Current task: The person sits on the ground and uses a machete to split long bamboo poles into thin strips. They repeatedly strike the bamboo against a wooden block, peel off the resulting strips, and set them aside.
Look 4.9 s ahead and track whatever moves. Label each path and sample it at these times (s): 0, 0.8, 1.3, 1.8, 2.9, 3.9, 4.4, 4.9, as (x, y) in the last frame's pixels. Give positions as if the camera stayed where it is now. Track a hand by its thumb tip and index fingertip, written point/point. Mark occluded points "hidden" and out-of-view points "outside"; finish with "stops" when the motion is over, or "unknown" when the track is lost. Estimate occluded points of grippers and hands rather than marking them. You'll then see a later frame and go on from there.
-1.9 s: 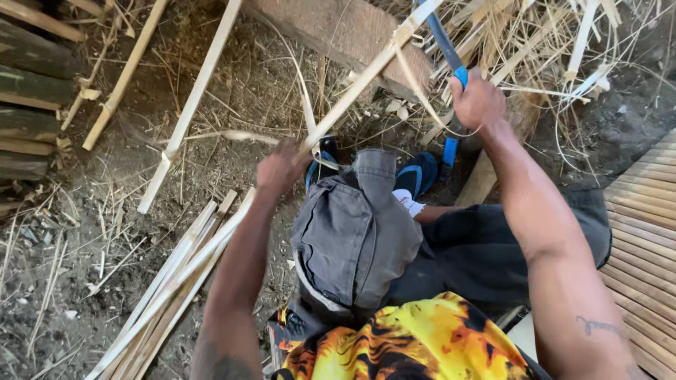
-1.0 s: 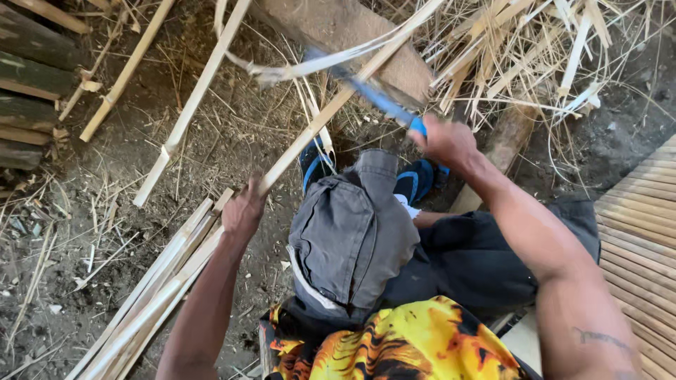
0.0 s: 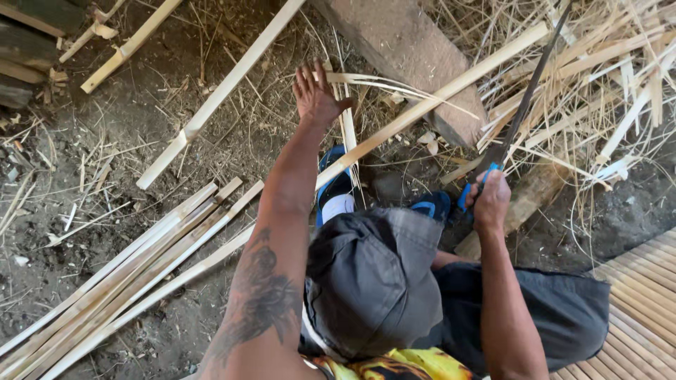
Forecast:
machete with blue handle: (525, 103) (490, 114) (478, 138) (479, 141) (375, 153) (392, 143) (459, 101) (402, 138)
long pale bamboo strip: (322, 179) (322, 179) (322, 179) (322, 179) (338, 185) (291, 198) (312, 199) (305, 194)
bunch of thin bamboo shavings: (344, 95) (286, 90) (335, 48) hidden hidden hidden hidden hidden
left hand: (359, 105)/(316, 59) (262, 124)/(259, 118) (364, 53)/(356, 53) (551, 69)/(537, 47) (352, 162)/(346, 156) (295, 201)/(287, 203) (336, 188)/(328, 193) (318, 187)/(314, 193)
right hand: (498, 171)/(481, 181) (468, 189)/(451, 195) (455, 199)/(441, 205) (457, 198)/(446, 206) (417, 199)/(431, 192) (440, 186)/(460, 176) (474, 167)/(488, 170) (449, 189)/(468, 185)

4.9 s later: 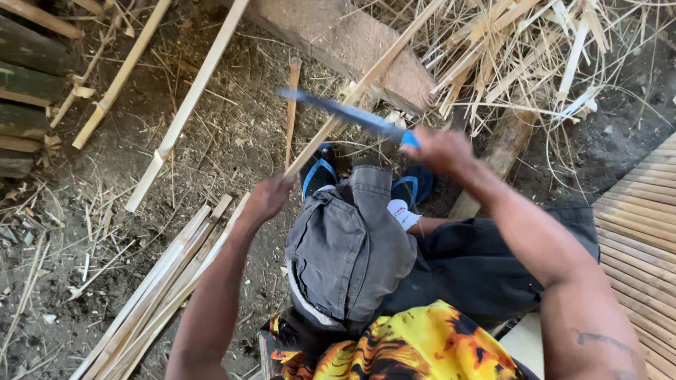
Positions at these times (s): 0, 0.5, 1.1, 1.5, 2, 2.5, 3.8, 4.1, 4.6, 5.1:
machete with blue handle: (354, 114) (403, 66) (332, 140) (425, 58) (336, 118) (451, 39) (523, 43) (428, 57) (379, 96) (370, 79)
long pale bamboo strip: (277, 186) (268, 180) (269, 189) (256, 191) (293, 162) (263, 191) (255, 199) (253, 206) (191, 222) (77, 240)
left hand: (288, 176)/(287, 185) (293, 171)/(282, 162) (283, 178)/(277, 181) (255, 198)/(252, 189) (309, 148)/(303, 156) (270, 187)/(274, 194) (272, 185)/(266, 176) (296, 162)/(305, 162) (212, 173)/(209, 171) (110, 187)/(63, 188)
right hand: (407, 149)/(425, 143) (428, 120)/(442, 118) (397, 155)/(408, 149) (481, 85)/(505, 82) (388, 156)/(400, 150) (460, 88)/(474, 90) (504, 86)/(516, 94) (438, 111)/(460, 108) (404, 152)/(416, 146) (380, 135)/(388, 128)

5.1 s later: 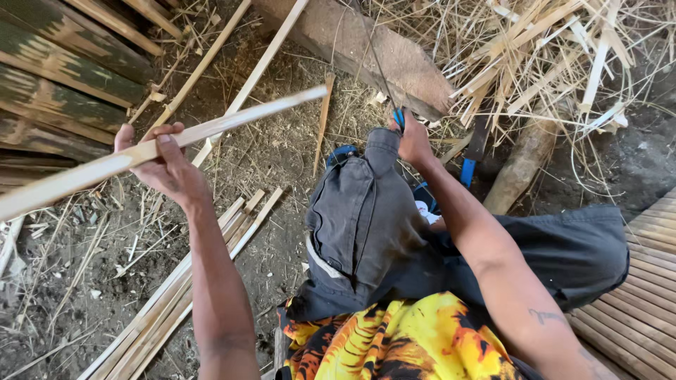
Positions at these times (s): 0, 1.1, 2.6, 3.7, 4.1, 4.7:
machete with blue handle: (382, 74) (445, 70) (341, 127) (379, 83) (553, 10) (425, 57)
long pale bamboo strip: (132, 156) (317, 158) (309, 154) (275, 179) (256, 204) (288, 182)
left hand: (159, 133)/(126, 128) (346, 130)/(347, 132) (315, 152)/(309, 161) (281, 181)/(274, 184) (227, 232)/(221, 230) (301, 170)/(292, 174)
right hand: (391, 125)/(398, 119) (446, 134)/(457, 128) (394, 158)/(407, 151) (415, 118)/(431, 115) (536, 48)/(546, 62) (447, 98)/(465, 100)

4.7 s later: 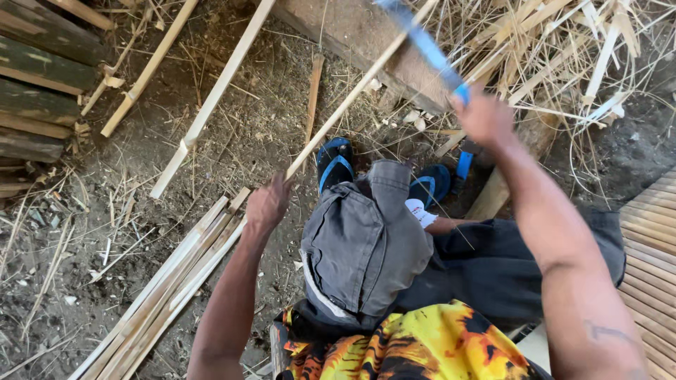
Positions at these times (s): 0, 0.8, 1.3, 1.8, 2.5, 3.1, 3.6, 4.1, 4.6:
machete with blue handle: (428, 50) (443, 57) (313, 144) (342, 113) (422, 57) (450, 31) (384, 80) (430, 53) (343, 126)
long pale bamboo strip: (277, 190) (255, 193) (287, 170) (284, 178) (299, 155) (277, 186) (283, 187) (266, 194) (288, 178)
left hand: (290, 178)/(281, 180) (243, 212)/(239, 211) (314, 146)/(306, 151) (310, 157)/(302, 163) (362, 88)/(353, 84) (287, 182)/(285, 179) (289, 182)/(285, 181) (265, 199)/(263, 199) (312, 160)/(306, 170)
right hand: (451, 98)/(470, 99) (477, 92)/(500, 95) (378, 174)/(388, 168) (392, 155)/(409, 144) (441, 100)/(457, 98) (464, 70)/(483, 74) (427, 130)/(441, 119) (465, 103)/(475, 99) (399, 159)/(414, 149)

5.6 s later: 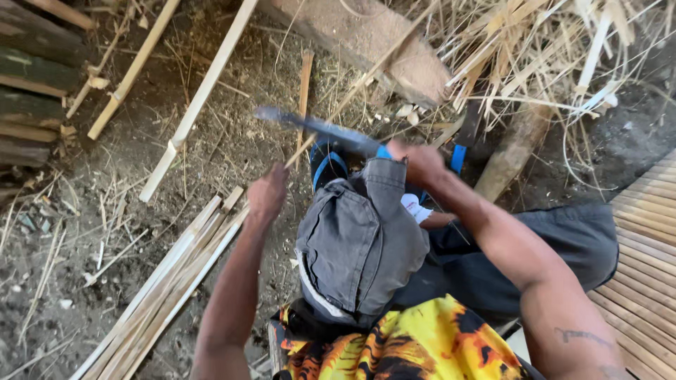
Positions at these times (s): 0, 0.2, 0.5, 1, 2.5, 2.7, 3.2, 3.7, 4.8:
machete with blue handle: (330, 131) (446, 48) (444, 54) (350, 101) (419, 39) (327, 141) (364, 81) (443, 37) (345, 147)
long pale bamboo strip: (272, 183) (262, 205) (284, 177) (288, 158) (280, 174) (282, 170) (278, 176) (276, 191) (283, 182)
left hand: (283, 172)/(280, 178) (255, 217)/(250, 213) (329, 152)/(318, 128) (311, 139)/(309, 136) (290, 170)/(283, 163) (299, 153)/(291, 155) (296, 157)/(300, 168) (277, 196)/(269, 192) (294, 175)/(282, 181)
right hand: (388, 157)/(396, 148) (465, 92)/(487, 92) (456, 103)/(472, 109) (403, 136)/(421, 127) (445, 92)/(466, 92) (400, 151)/(410, 150) (408, 134)/(426, 128) (467, 81)/(485, 88) (415, 148)/(422, 134)

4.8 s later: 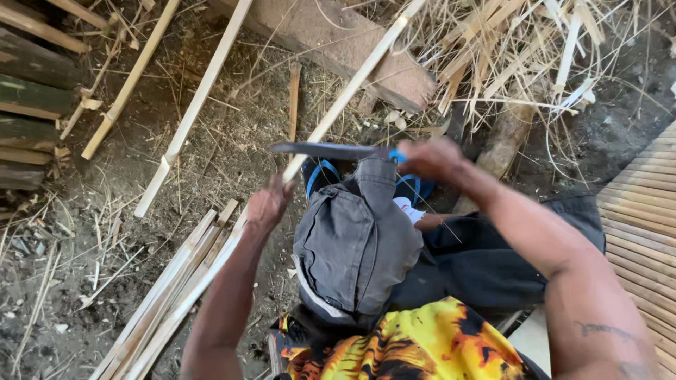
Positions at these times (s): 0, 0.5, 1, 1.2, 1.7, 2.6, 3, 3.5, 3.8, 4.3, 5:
machete with blue handle: (338, 151) (428, 52) (490, 43) (333, 127) (376, 66) (431, 55) (358, 92) (498, 45) (373, 81) (493, 35) (484, 33)
long pale bamboo strip: (278, 188) (268, 188) (263, 196) (284, 184) (277, 191) (291, 184) (292, 181) (276, 206) (276, 187) (271, 201) (252, 207)
left hand: (289, 181)/(277, 188) (269, 194)/(254, 191) (267, 202)/(258, 203) (297, 171)/(291, 182) (281, 182)/(290, 202) (304, 166)/(306, 180) (308, 161)/(308, 176) (277, 203)/(277, 217) (297, 167)/(289, 173) (283, 188)/(277, 191) (289, 186)/(269, 165)
right hand: (406, 150)/(413, 137) (452, 88)/(467, 89) (495, 84)/(500, 91) (388, 163)/(399, 157) (414, 116)/(429, 117) (441, 105)/(457, 108) (402, 132)/(422, 128) (492, 68)/(491, 76) (411, 134)/(427, 136) (500, 78)/(501, 87) (480, 82)/(473, 98)

